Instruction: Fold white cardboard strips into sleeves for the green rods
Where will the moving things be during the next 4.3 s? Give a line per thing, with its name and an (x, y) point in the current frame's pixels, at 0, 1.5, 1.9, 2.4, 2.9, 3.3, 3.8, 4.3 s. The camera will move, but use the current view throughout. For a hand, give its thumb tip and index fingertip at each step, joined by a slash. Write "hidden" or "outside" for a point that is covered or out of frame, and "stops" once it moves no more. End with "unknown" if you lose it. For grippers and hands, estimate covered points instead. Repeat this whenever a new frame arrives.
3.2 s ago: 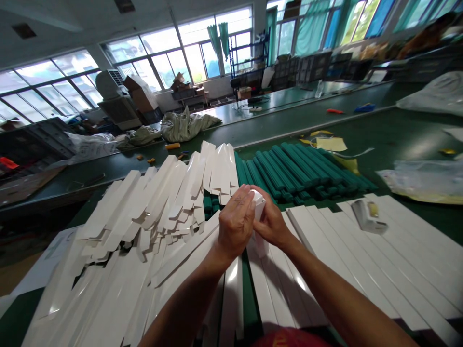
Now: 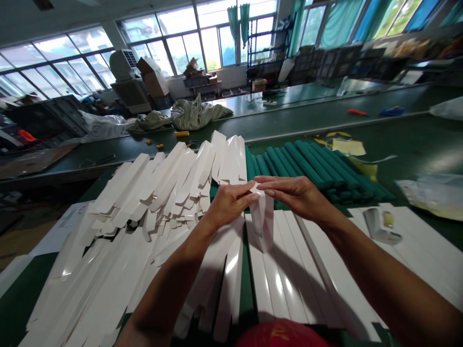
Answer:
long white cardboard sleeve box: (263, 214) (262, 208) (260, 200) (263, 203) (259, 204) (259, 203) (255, 198) (255, 197)
left hand: (260, 196)/(260, 183) (255, 192)/(261, 184) (255, 195)/(266, 184) (259, 199)/(270, 187) (253, 193)/(262, 180) (254, 197)/(261, 183) (252, 199)/(252, 179) (253, 197)/(252, 176)
right hand: (266, 194)/(256, 186) (256, 200)/(263, 178) (254, 203)/(260, 178) (256, 206)/(260, 179) (254, 204)/(255, 185) (255, 204)/(257, 186) (256, 203)/(253, 188) (255, 201)/(252, 189)

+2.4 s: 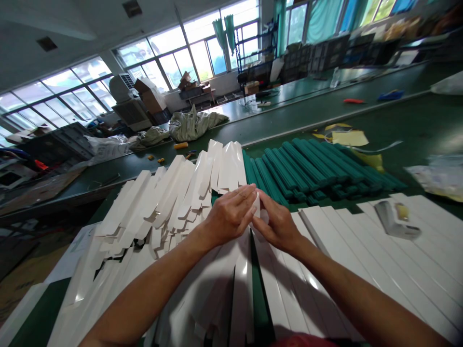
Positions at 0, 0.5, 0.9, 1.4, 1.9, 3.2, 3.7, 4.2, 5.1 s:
long white cardboard sleeve box: (258, 212) (253, 214) (254, 213) (249, 207) (249, 207) (249, 209) (250, 218) (251, 221) (252, 224)
left hand: (253, 209)/(263, 195) (247, 203)/(254, 189) (248, 207)/(253, 193) (248, 209)/(244, 189) (249, 206)/(243, 185) (245, 203)/(248, 194) (244, 212)/(252, 202) (243, 214)/(248, 210) (243, 220)/(247, 217)
right hand: (252, 215)/(252, 188) (250, 213)/(247, 195) (251, 213)/(249, 196) (252, 212)/(246, 198) (251, 210)/(245, 199) (248, 212)/(248, 191) (249, 217)/(239, 193) (248, 220)/(236, 196) (249, 227)/(235, 204)

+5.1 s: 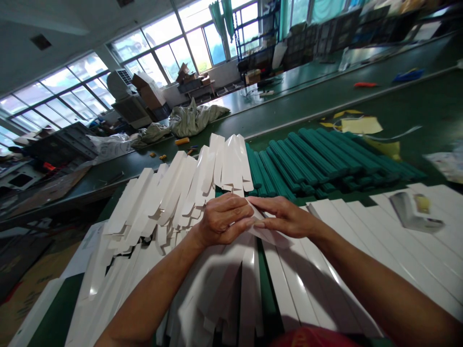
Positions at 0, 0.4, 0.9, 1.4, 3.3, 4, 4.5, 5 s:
long white cardboard sleeve box: (260, 224) (257, 221) (256, 218) (267, 210) (285, 225) (278, 236) (285, 222) (291, 219)
left hand: (251, 220)/(255, 217) (249, 219)/(255, 214) (251, 218)/(257, 206) (266, 206)/(269, 193) (282, 215)/(278, 192) (279, 212)/(273, 193) (290, 214)/(285, 189) (294, 215)/(280, 186)
right hand: (258, 227)/(241, 202) (254, 224)/(239, 198) (255, 222)/(245, 194) (265, 213)/(264, 188) unknown

